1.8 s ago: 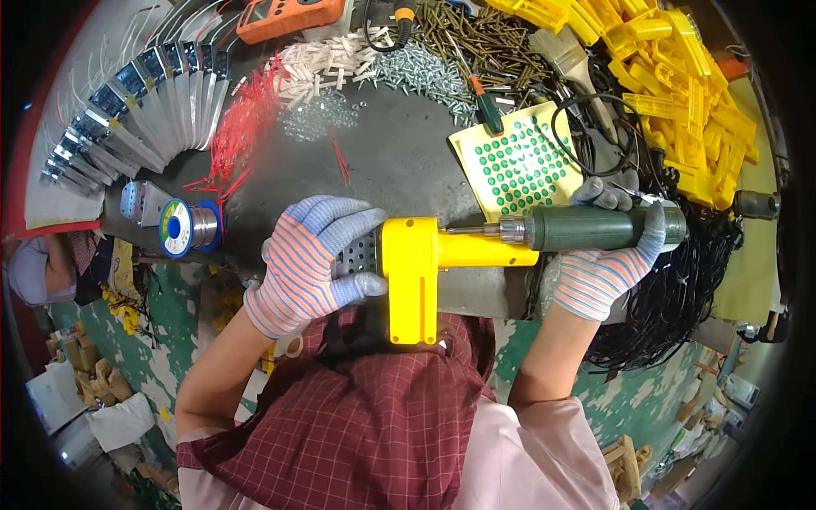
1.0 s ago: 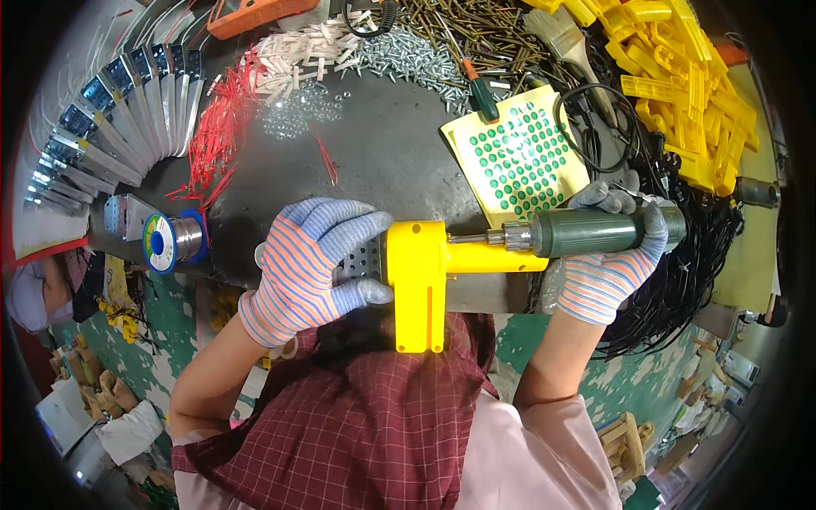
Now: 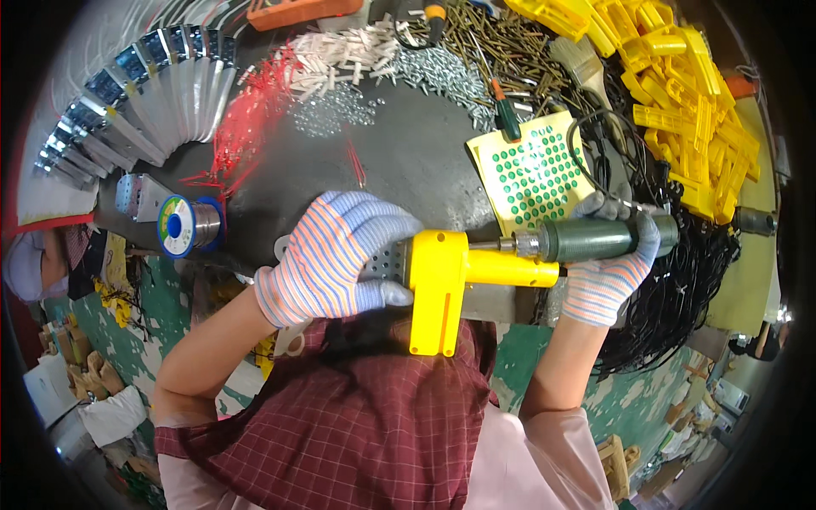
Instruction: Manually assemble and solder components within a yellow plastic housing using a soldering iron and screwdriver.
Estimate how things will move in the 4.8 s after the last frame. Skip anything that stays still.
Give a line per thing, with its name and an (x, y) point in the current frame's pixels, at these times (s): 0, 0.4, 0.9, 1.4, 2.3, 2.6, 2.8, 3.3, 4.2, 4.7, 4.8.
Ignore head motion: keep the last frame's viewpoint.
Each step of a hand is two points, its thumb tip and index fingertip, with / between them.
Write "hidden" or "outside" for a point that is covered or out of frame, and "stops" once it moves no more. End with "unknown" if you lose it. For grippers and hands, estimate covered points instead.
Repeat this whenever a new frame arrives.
green electric screwdriver: (595, 238) (597, 241) (592, 237) (596, 239) (599, 253) (599, 252) (598, 250) (603, 290) (592, 293) stops
left hand: (409, 302)/(411, 227) (311, 149)/(311, 135) (326, 140)/(321, 130) (379, 252)/(372, 242) (387, 256)/(390, 240) (389, 255)/(393, 239) (388, 249)/(393, 233) (396, 290)/(383, 267) (314, 148)/(319, 130) (356, 279)/(346, 273) (376, 284)/(363, 280)
right hand: (645, 215)/(633, 211) (652, 222)/(629, 197) (648, 215)/(629, 210) (653, 215)/(639, 211) (656, 240)/(639, 214) (656, 240)/(641, 212) (659, 238)/(640, 222) (666, 291)/(652, 244) (655, 289)/(638, 244) stops

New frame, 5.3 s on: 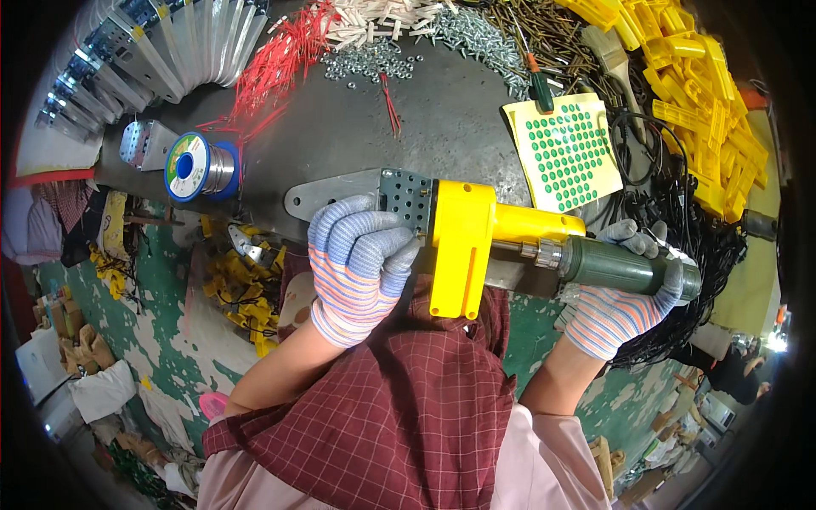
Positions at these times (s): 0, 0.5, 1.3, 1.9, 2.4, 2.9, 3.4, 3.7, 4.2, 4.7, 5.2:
green electric screwdriver: (618, 269) (618, 271) (640, 267) (634, 142) (639, 150) (646, 164) stops
assembled yellow pipe welder with cord: (462, 221) (463, 219) (468, 217) (332, 238) (451, 204) (372, 284) (346, 224) (344, 211) (328, 222) (286, 213) (286, 213)
yellow sheet of green stickers: (564, 152) (564, 152) (564, 152) (564, 152) (564, 152) (564, 152) (564, 152) (564, 152) (564, 152) (564, 152) (521, 142)
left hand: (414, 244)/(403, 234) (415, 243)/(407, 232) (393, 238)/(379, 198) (316, 274)/(282, 199) (428, 246)/(403, 151) (323, 329)/(295, 239) (348, 299)/(332, 244) (330, 288)/(315, 249) (251, 256)/(249, 253) (401, 274)/(375, 189) (490, 124)/(486, 121)
right hand: (680, 266)/(662, 227) (678, 272)/(664, 234) (697, 263)/(679, 223) (616, 173)/(650, 153) (606, 136)/(609, 118) (395, 106)/(378, 82) outside outside outside outside (527, 137)/(530, 123)

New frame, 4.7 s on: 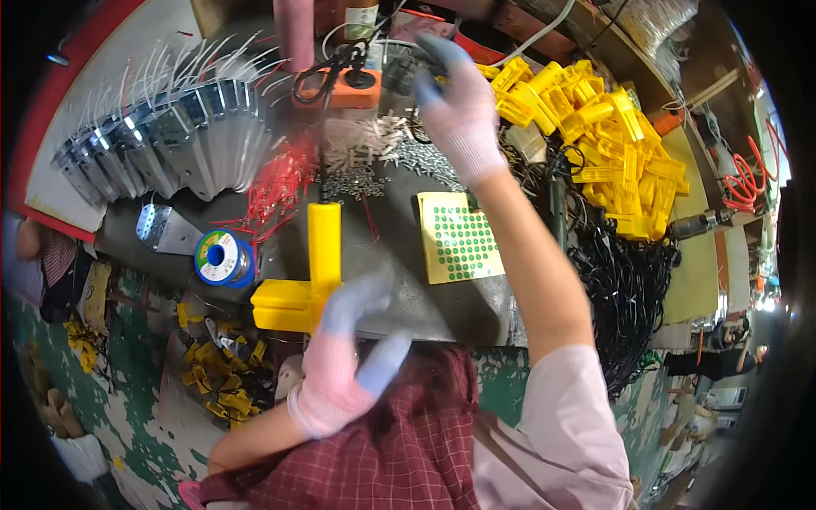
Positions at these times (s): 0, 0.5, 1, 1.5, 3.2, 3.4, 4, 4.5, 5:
assembled yellow pipe welder with cord: (306, 301) (306, 301) (306, 301) (306, 301) hidden (175, 392) (227, 402) (228, 414) hidden
metal heating plate with perforated guard: (167, 229) (167, 229) (167, 229) (167, 229) (167, 229) (167, 229) (167, 229) (167, 229) (227, 312)
black plastic ring spacer: hidden hidden hidden hidden hidden hidden (587, 162) (543, 209) (455, 291)
left hand: (396, 332)/(375, 281) (442, 227)/(439, 225) (436, 243)/(435, 223) (428, 240)/(424, 210) unknown
right hand: (419, 80)/(421, 50) (469, 233)/(471, 222) (452, 237)/(459, 226) (465, 227)/(468, 217) (463, 126)/(464, 104) (591, 181)/(595, 183) (573, 169)/(578, 166) (594, 235)/(596, 227) (468, 299)/(473, 292)

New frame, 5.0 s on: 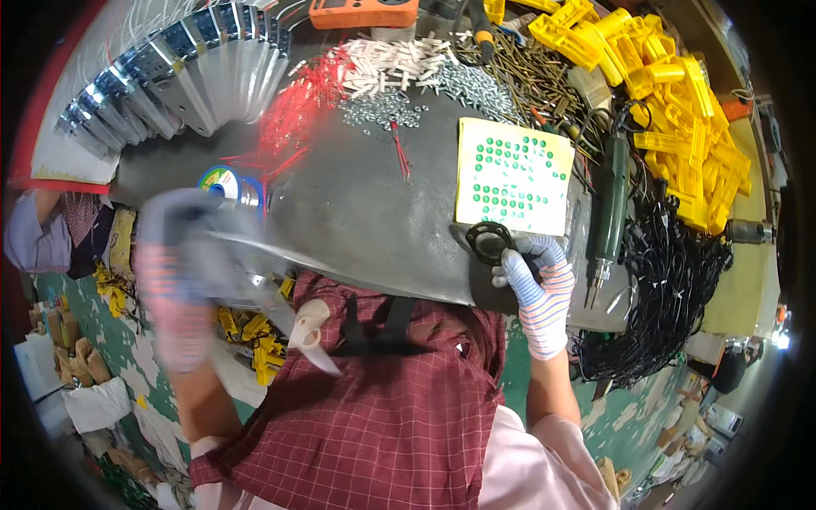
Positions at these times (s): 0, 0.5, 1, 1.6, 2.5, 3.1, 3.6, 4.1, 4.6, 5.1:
metal heating plate with perforated guard: (223, 261) (380, 256) (383, 254) (394, 254) (391, 251) (410, 247) stops
black plastic ring spacer: (491, 242) (491, 245) (489, 248) (438, 251) (430, 253) (439, 247) (448, 241) stops
yellow plastic housing half: (565, 36) hidden hidden hidden (575, 24) (513, 178) (409, 182) (483, 191) (404, 163) (373, 168)
left hand: (214, 254)/(207, 218) (433, 285)/(444, 255) (437, 282)/(442, 261) (425, 285)/(432, 209) (432, 285)/(432, 215) (446, 251)/(437, 184) (377, 241)/(361, 199) (424, 235)/(408, 192) (378, 224)/(353, 180) (346, 208)/(335, 171)
right hand: (506, 256)/(513, 247) (506, 264)/(514, 259) (507, 271)/(513, 266) (446, 284)/(457, 257) (539, 44)/(548, 38) (541, 238)/(517, 190) (560, 120)/(553, 107) (534, 203)/(540, 178) (543, 103)/(536, 90) (500, 170)/(512, 146)

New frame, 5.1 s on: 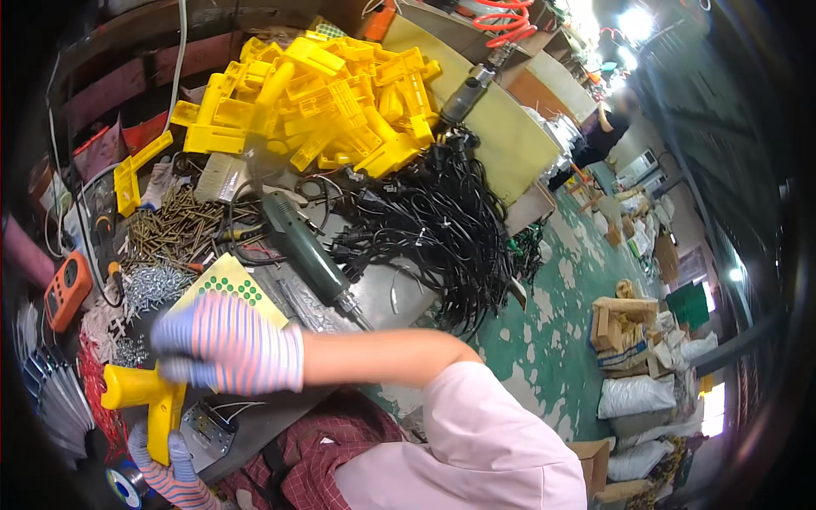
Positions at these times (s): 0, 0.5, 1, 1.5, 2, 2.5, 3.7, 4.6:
green electric screwdriver: (306, 252) (306, 252) (306, 252) (306, 252) (306, 252) (306, 252) (364, 281) (334, 303)
black plastic ring spacer: (211, 416) (211, 416) (211, 416) (211, 416) (211, 416) (226, 408) stops
yellow plastic housing half: (156, 398) (163, 386) (203, 385) (188, 382) (269, 365) (243, 369) (238, 375) (234, 378)
left hand: (172, 430)/(148, 412) (177, 429)/(152, 412) (218, 430)/(182, 422) (204, 424)/(171, 417) (239, 439)/(181, 394) (251, 423)/(203, 389) stops
right hand: (183, 357)/(175, 336) (194, 406)/(194, 391) (223, 406)/(210, 393) (196, 407)/(187, 365) (283, 404)/(260, 362) (253, 404)/(239, 356) (398, 213)/(343, 203) (371, 247)/(341, 250)

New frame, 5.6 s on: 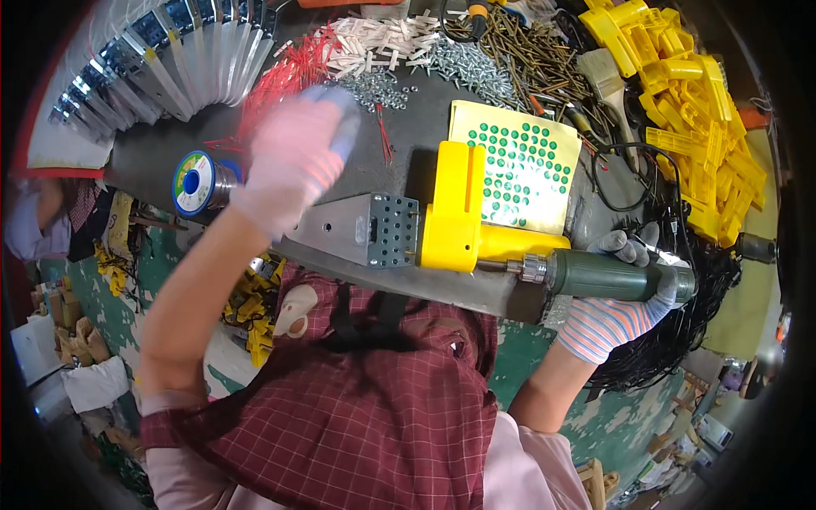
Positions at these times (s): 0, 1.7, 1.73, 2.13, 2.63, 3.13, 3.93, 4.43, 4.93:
green electric screwdriver: (609, 277) (610, 284) (611, 283) (612, 255) (610, 246) (607, 238) (609, 248) (609, 255) (609, 256)
left hand: (351, 126)/(345, 119) (404, 268)/(404, 252) (405, 267)/(403, 251) (418, 217)/(405, 200) (405, 195)/(403, 170) (359, 120)/(362, 104) (389, 228)/(378, 219) (390, 230)/(385, 218) (387, 239)/(398, 220)
right hand: (674, 282)/(649, 225) (677, 297)/(659, 235) (677, 297)/(659, 234) (681, 261)/(657, 212) (673, 240)/(647, 202) (671, 231)/(644, 195) (676, 241)/(649, 209) (679, 259)/(653, 224) (676, 256)/(652, 228)

